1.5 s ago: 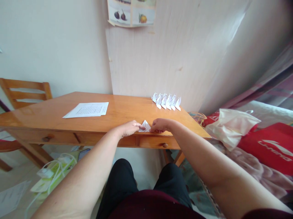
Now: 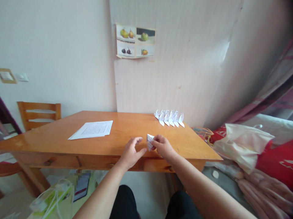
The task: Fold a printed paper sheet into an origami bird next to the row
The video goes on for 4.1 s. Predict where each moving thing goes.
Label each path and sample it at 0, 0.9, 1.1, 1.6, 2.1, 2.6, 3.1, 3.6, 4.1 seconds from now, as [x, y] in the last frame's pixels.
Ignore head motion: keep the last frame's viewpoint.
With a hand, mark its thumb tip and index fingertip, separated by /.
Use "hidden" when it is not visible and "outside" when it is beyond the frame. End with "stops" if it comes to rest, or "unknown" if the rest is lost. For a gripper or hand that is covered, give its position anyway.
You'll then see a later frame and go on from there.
left hand: [146, 149]/[143, 140] [145, 144]/[148, 139] [147, 150]/[153, 145] [147, 153]/[152, 146] [146, 153]/[148, 151] [146, 152]/[146, 153] [145, 148]/[143, 152] stops
right hand: [152, 142]/[153, 143] [157, 136]/[153, 141] [157, 138]/[154, 141] [158, 154]/[155, 149] [155, 155]/[156, 155] [154, 152]/[156, 154] [154, 148]/[156, 150] stops

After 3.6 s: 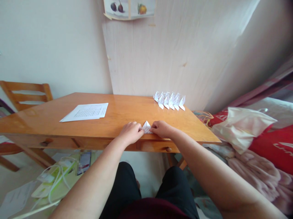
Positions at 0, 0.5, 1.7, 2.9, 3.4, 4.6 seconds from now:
left hand: [142, 131]/[139, 134] [142, 131]/[140, 133] [146, 136]/[145, 139] [144, 138]/[148, 135] [140, 133]/[142, 123] [148, 136]/[149, 138]
right hand: [152, 130]/[154, 132] [153, 131]/[154, 132] [152, 131]/[154, 131] [154, 132]/[157, 133] [154, 131]/[156, 133] [156, 138]/[156, 138]

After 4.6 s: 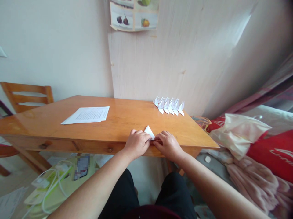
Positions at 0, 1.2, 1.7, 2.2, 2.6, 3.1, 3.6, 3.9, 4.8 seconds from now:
left hand: [149, 140]/[150, 142] [150, 138]/[147, 140] [151, 137]/[147, 139] [151, 136]/[147, 138] [151, 136]/[146, 138] [142, 134]/[139, 140] [144, 136]/[140, 138] [144, 136]/[146, 134] [151, 147]/[151, 141]
right hand: [156, 142]/[156, 142] [156, 137]/[157, 140] [155, 137]/[157, 139] [154, 137]/[157, 138] [151, 138]/[156, 138] [153, 139]/[157, 138] [153, 139]/[157, 138] stops

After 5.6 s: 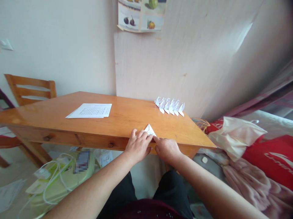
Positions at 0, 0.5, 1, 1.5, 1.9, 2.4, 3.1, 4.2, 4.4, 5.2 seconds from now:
folded printed paper sheet: [150, 131] [149, 131] [149, 131] [149, 131] [152, 133] [158, 148] [157, 159] [159, 155] [159, 155] [157, 160]
left hand: [151, 147]/[154, 138] [147, 147]/[147, 137] [145, 145]/[142, 136] [146, 143]/[149, 136] [147, 136]/[149, 134] [153, 138]/[153, 141] [156, 144]/[153, 149] [151, 144]/[149, 151] [150, 144]/[149, 152] [155, 147]/[153, 151]
right hand: [158, 145]/[155, 140] [158, 146]/[155, 137] [158, 146]/[154, 136] [158, 145]/[154, 140] [158, 142]/[159, 129] [160, 140]/[159, 143] [159, 144]/[158, 149] [159, 148]/[154, 145] [159, 148]/[154, 146] [159, 144]/[159, 152]

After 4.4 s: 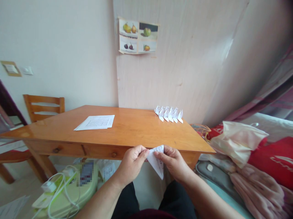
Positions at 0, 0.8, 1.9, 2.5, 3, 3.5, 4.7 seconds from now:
folded printed paper sheet: [157, 161] [156, 165] [152, 164] [152, 164] [153, 168] [154, 169] [149, 129]
left hand: [149, 151]/[148, 158] [153, 153]/[152, 157] [149, 153]/[148, 159] [149, 155]/[149, 159] [151, 158]/[150, 161] [149, 156]/[149, 162] [146, 122]/[146, 122]
right hand: [157, 154]/[153, 153] [157, 150]/[158, 158] [155, 152]/[153, 150] [158, 152]/[157, 154] [155, 157]/[156, 161] [158, 157]/[158, 161] [159, 126]/[158, 128]

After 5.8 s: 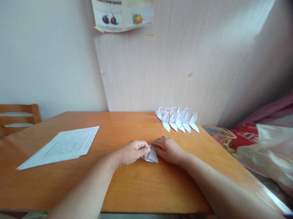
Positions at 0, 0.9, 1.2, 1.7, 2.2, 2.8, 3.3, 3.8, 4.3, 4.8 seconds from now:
left hand: [151, 151]/[150, 156] [141, 153]/[144, 155] [148, 161]/[146, 158] [140, 151]/[143, 154] [142, 154]/[144, 155] [148, 152]/[142, 158] [146, 160]/[144, 151] [142, 156]/[148, 149] [152, 154]/[152, 155] [143, 154]/[148, 154]

